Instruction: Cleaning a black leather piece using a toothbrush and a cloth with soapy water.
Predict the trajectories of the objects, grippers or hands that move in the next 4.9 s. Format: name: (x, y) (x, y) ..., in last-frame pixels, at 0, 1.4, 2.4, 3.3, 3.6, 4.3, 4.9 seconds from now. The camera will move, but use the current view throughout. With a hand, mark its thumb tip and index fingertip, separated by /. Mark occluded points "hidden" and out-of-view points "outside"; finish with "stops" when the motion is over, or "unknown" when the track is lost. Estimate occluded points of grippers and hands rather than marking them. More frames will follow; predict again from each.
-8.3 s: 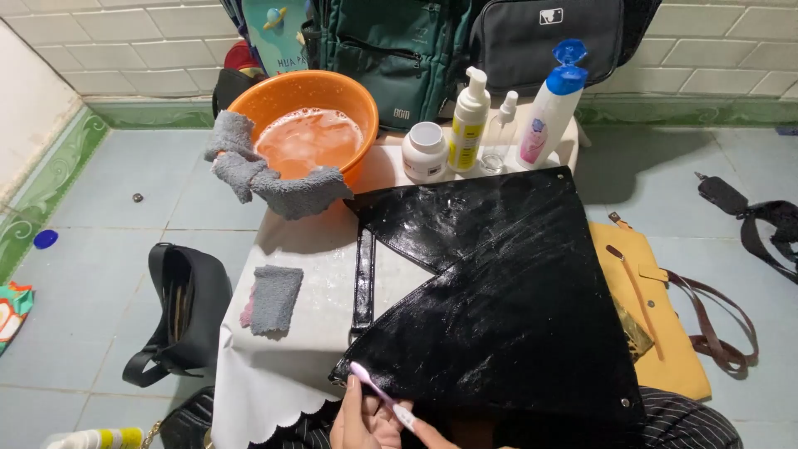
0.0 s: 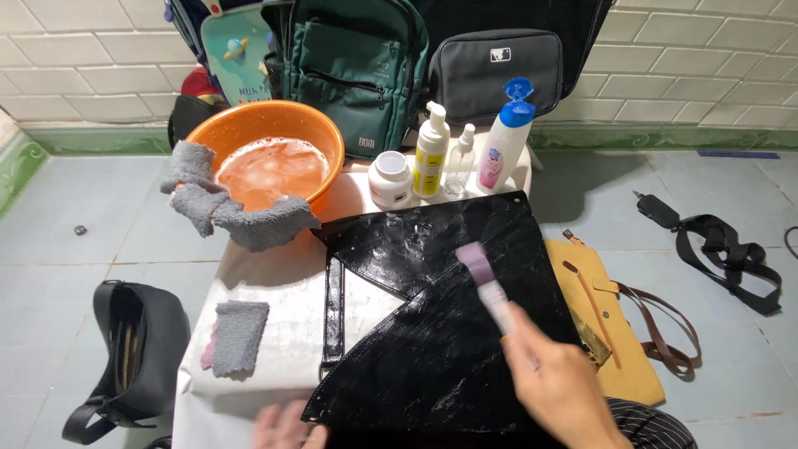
purple and white toothbrush: (495, 303) (466, 270) (527, 243) (477, 289) (460, 325) (527, 317) (455, 369)
left hand: (321, 432)/(293, 400) (348, 264)/(349, 242) (345, 263)/(348, 241) (350, 264)/(354, 243) (350, 267)/(351, 243) (348, 269)/(348, 243) (341, 266)/(341, 240)
right hand: (514, 347)/(510, 308) (493, 311)/(481, 283) (544, 270)/(531, 253) (513, 330)/(489, 303) (509, 367)/(484, 338) (551, 367)/(547, 333) (485, 426)/(480, 379)

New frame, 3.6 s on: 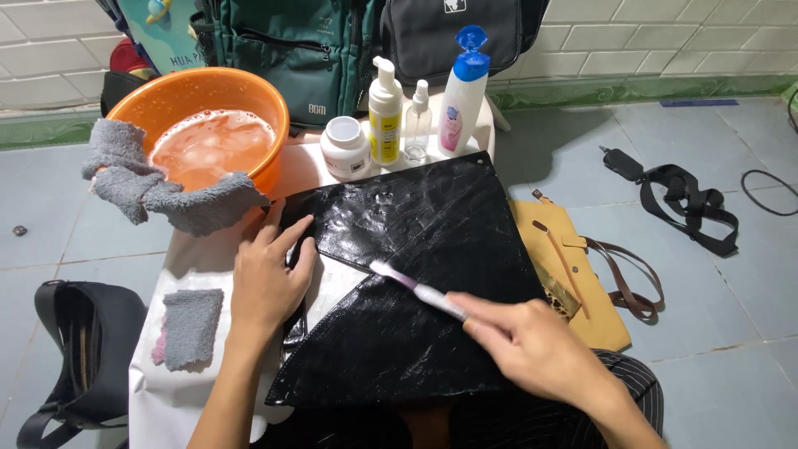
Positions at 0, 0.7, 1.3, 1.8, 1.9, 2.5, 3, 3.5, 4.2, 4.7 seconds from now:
purple and white toothbrush: (428, 294) (495, 279) (425, 338) (392, 359) (378, 376) (445, 327) (438, 338) (425, 340) (489, 273) (480, 270)
left hand: (310, 245)/(308, 219) (308, 247)/(306, 220) (299, 245)/(297, 217) (301, 247)/(298, 220) (297, 248)/(294, 222) (297, 249)/(294, 225) (304, 250)/(302, 223) (299, 254)/(297, 228) (299, 253)/(295, 229) (295, 253)/(291, 229)
right hand: (478, 330)/(453, 304) (520, 326)/(515, 293) (457, 391)/(451, 346) (428, 407)/(421, 371) (415, 412)/(411, 390) (475, 366)/(486, 357) (465, 379)/(459, 354) (450, 382)/(449, 362) (502, 301)/(508, 287) (490, 302)/(495, 288)

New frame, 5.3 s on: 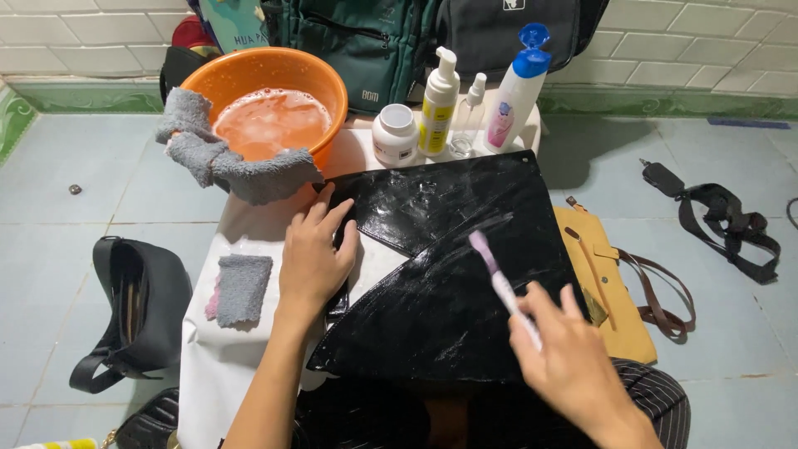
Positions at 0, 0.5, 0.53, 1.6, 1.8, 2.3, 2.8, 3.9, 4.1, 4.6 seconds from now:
purple and white toothbrush: (504, 288) (515, 308) (503, 318) (535, 236) (535, 235) (469, 285) (427, 333) (464, 307) (458, 323) (466, 348)
right hand: (517, 328)/(524, 314) (538, 353)/(539, 336) (536, 348)/(538, 331) (566, 257)/(554, 245) (567, 254)/(562, 250) (503, 311)/(496, 305) (468, 358)/(455, 349) (504, 334)/(493, 321) (499, 348)/(485, 337) (509, 367)/(491, 353)

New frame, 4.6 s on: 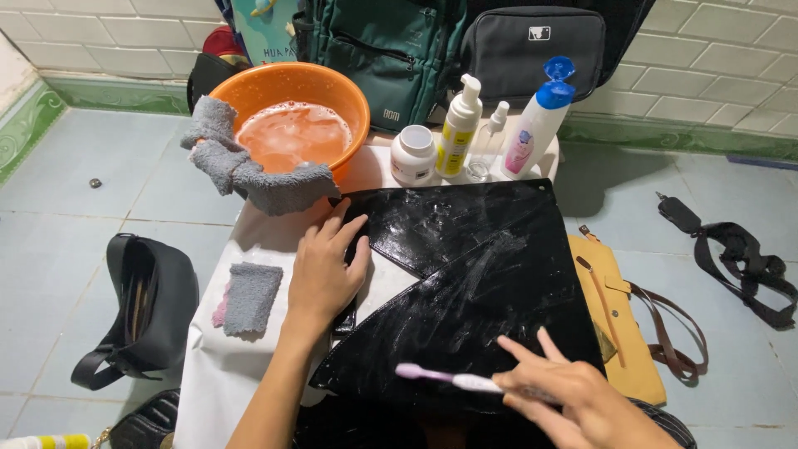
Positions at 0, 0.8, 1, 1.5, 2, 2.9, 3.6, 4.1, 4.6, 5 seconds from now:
purple and white toothbrush: (471, 382) (502, 306) (481, 343) (486, 351) (507, 303) (488, 316) (502, 249) (534, 239) (519, 282) (549, 245)
left hand: (363, 243)/(363, 219) (362, 242)/(361, 217) (362, 243)/(361, 218) (364, 244)/(363, 219) (387, 261)/(386, 235) (401, 280)/(399, 255) stops
right hand: (515, 406)/(497, 389) (529, 349)/(519, 337) (517, 366)/(506, 361) (524, 372)/(502, 358) (535, 338)/(532, 318) (516, 351)/(512, 339) (517, 275)/(518, 269) (547, 261)/(551, 258) (547, 313)/(539, 297) (566, 270)/(565, 262)

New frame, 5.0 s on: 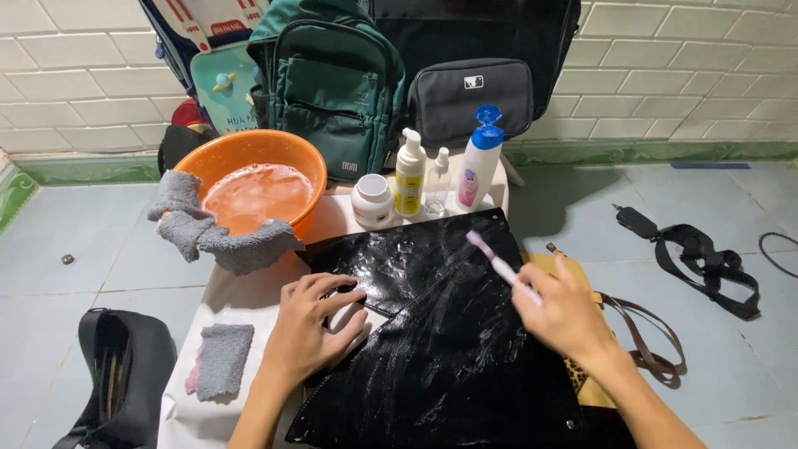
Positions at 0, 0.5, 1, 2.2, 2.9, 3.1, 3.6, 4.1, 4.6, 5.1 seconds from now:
purple and white toothbrush: (504, 269) (481, 280) (463, 262) (438, 318) (462, 261) (429, 286) (408, 303) (386, 302) (359, 293) (336, 284)
left hand: (363, 317)/(365, 297) (362, 317)/(364, 297) (361, 316)/(361, 295) (355, 309)/(354, 291) (351, 309)/(351, 290) (352, 310)/(352, 292) (350, 299)/(349, 286) (337, 295)/(332, 276) (334, 294)/(327, 273) (325, 290)/(320, 275)
right hand: (521, 292)/(520, 284) (496, 303)/(501, 304) (478, 284)/(479, 280) (472, 346)/(455, 328) (484, 289)/(475, 269) (456, 307)/(446, 292) (437, 321)/(422, 304) (418, 329)/(401, 309) (383, 321)/(371, 307) (360, 304)/(348, 294)

